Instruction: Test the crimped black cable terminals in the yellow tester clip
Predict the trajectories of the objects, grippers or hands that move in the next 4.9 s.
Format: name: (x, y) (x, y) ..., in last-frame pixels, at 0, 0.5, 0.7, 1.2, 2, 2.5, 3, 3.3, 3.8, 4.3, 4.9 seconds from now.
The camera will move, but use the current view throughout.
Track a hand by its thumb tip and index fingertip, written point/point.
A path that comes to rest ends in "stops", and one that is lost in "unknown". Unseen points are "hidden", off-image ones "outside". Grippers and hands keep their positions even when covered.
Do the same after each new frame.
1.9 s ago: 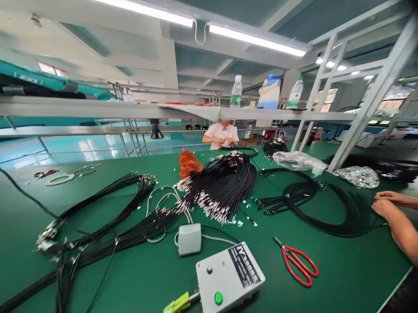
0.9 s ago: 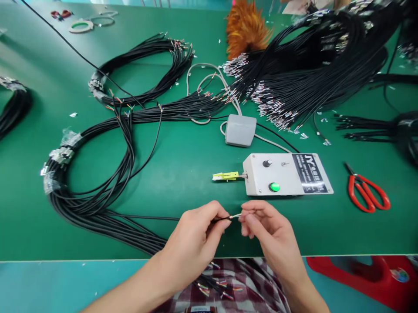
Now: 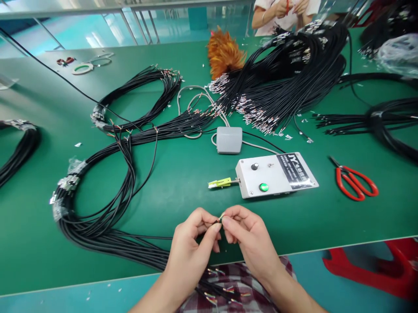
black cable with stripped end: (218, 221) (214, 217) (213, 217) (203, 216) (211, 218) (214, 211) (214, 209) (214, 211) (208, 205) (205, 200) (203, 187)
left hand: (220, 223)/(219, 233) (220, 220)/(213, 226) (222, 220)/(213, 227) (212, 220)/(205, 225) (206, 208)/(202, 215) (217, 205)/(214, 208) (212, 206)/(211, 211) (211, 208)/(213, 216) (209, 202)/(206, 210) (207, 193)/(201, 202) (203, 184)/(201, 190)
right hand: (222, 218)/(223, 221) (217, 222)/(216, 219) (214, 217)/(213, 217) (205, 216)/(204, 218) (214, 212)/(217, 217) (216, 211)/(219, 220) (225, 212)/(222, 204) (221, 210)/(219, 211) (215, 206)/(213, 208) (228, 188)/(223, 184) (228, 180)/(228, 187)

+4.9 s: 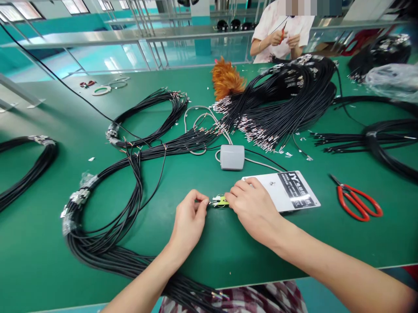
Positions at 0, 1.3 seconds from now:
black cable with stripped end: (208, 203) (196, 202)
left hand: (209, 200)/(207, 206) (198, 198)/(196, 204)
right hand: (233, 196)/(232, 204) (273, 221)/(269, 223)

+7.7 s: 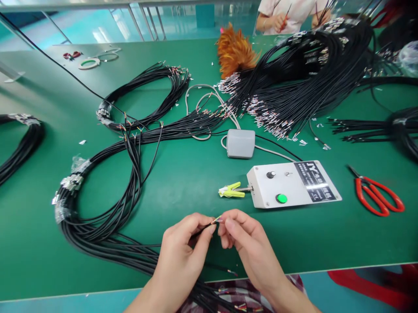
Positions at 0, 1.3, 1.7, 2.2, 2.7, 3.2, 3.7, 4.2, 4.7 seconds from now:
black cable with stripped end: (210, 223) (210, 227) (213, 204) (215, 192) (216, 191) (213, 193) (120, 137) hidden hidden
black cable with stripped end: (223, 270) (223, 270) (223, 270) (223, 270) (223, 270) (223, 270) (223, 270) (231, 240) (225, 232)
left hand: (215, 226)/(220, 234) (206, 227)/(212, 234) (211, 203)/(214, 212) (212, 189)/(214, 198) (214, 188)/(216, 196) (211, 189)/(211, 197) (141, 151)/(133, 137) (221, 233)/(221, 243) (226, 231)/(228, 249)
right hand: (225, 218)/(220, 224) (222, 230)/(220, 224) (234, 200)/(235, 195) (239, 189)/(239, 193) (243, 196)/(243, 186) (288, 216)/(282, 221) (245, 263)/(242, 259) (244, 237)/(238, 243) (238, 224)/(234, 228)

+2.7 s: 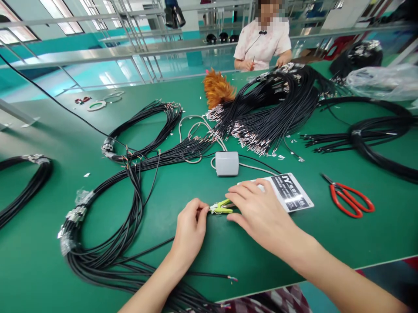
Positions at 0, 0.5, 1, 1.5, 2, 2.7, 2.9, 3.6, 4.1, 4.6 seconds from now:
black cable with stripped end: (208, 210) (206, 212) (125, 169) hidden hidden hidden hidden hidden hidden hidden
black cable with stripped end: (224, 276) (224, 276) (224, 276) (221, 254) (215, 246) (211, 245) (214, 246) (218, 244) (205, 214) (209, 209)
left hand: (207, 207)/(209, 215) (203, 208)/(205, 216) (142, 180)/(135, 168) (212, 249)/(214, 260) (217, 246)/(220, 265) (216, 252)/(222, 243) (222, 245)/(225, 246) (214, 244)/(219, 254) (207, 212)/(204, 218) (209, 208)/(206, 214)
right hand: (231, 212)/(230, 202) (270, 226)/(266, 232) (238, 279)/(234, 274) (233, 250)/(228, 257) (224, 237)/(223, 243) (215, 243)/(215, 247) (215, 243)/(216, 247) (221, 245)/(222, 248) (228, 209)/(227, 209) (229, 211)/(230, 211)

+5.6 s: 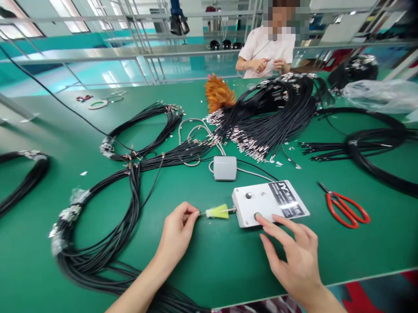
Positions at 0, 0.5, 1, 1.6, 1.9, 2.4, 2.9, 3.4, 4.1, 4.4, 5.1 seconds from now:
black cable with stripped end: (199, 214) (86, 165) hidden hidden hidden hidden hidden hidden hidden hidden hidden
black cable with stripped end: hidden hidden hidden (202, 276) (209, 256) (206, 244) (206, 246) (203, 242) (207, 245) (210, 246) (210, 247)
left hand: (200, 212)/(198, 219) (107, 165)/(103, 161) (165, 264)/(170, 251) (189, 284)/(188, 288) (206, 259)/(208, 265) (204, 246)/(209, 258) (205, 248)/(208, 262) (203, 242)/(203, 257) (212, 247)/(216, 241) (210, 245)/(210, 250) (204, 242)/(209, 253)

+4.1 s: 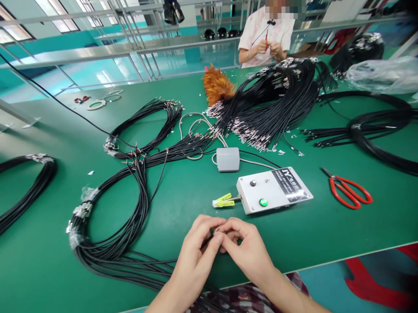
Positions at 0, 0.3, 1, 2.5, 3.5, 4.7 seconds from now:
black cable with stripped end: (216, 231) (218, 233) (218, 233) (211, 204) (117, 158) (192, 179)
left hand: (220, 233)/(224, 227) (218, 231)/(219, 236) (212, 229)/(218, 239) (211, 202)/(210, 207) (133, 162)/(127, 156) (241, 250)/(242, 259)
right hand: (214, 233)/(217, 237) (219, 233)/(220, 242) (219, 231)/(226, 238) (245, 203)/(242, 195) (264, 243)/(257, 240) (250, 241)/(244, 242)

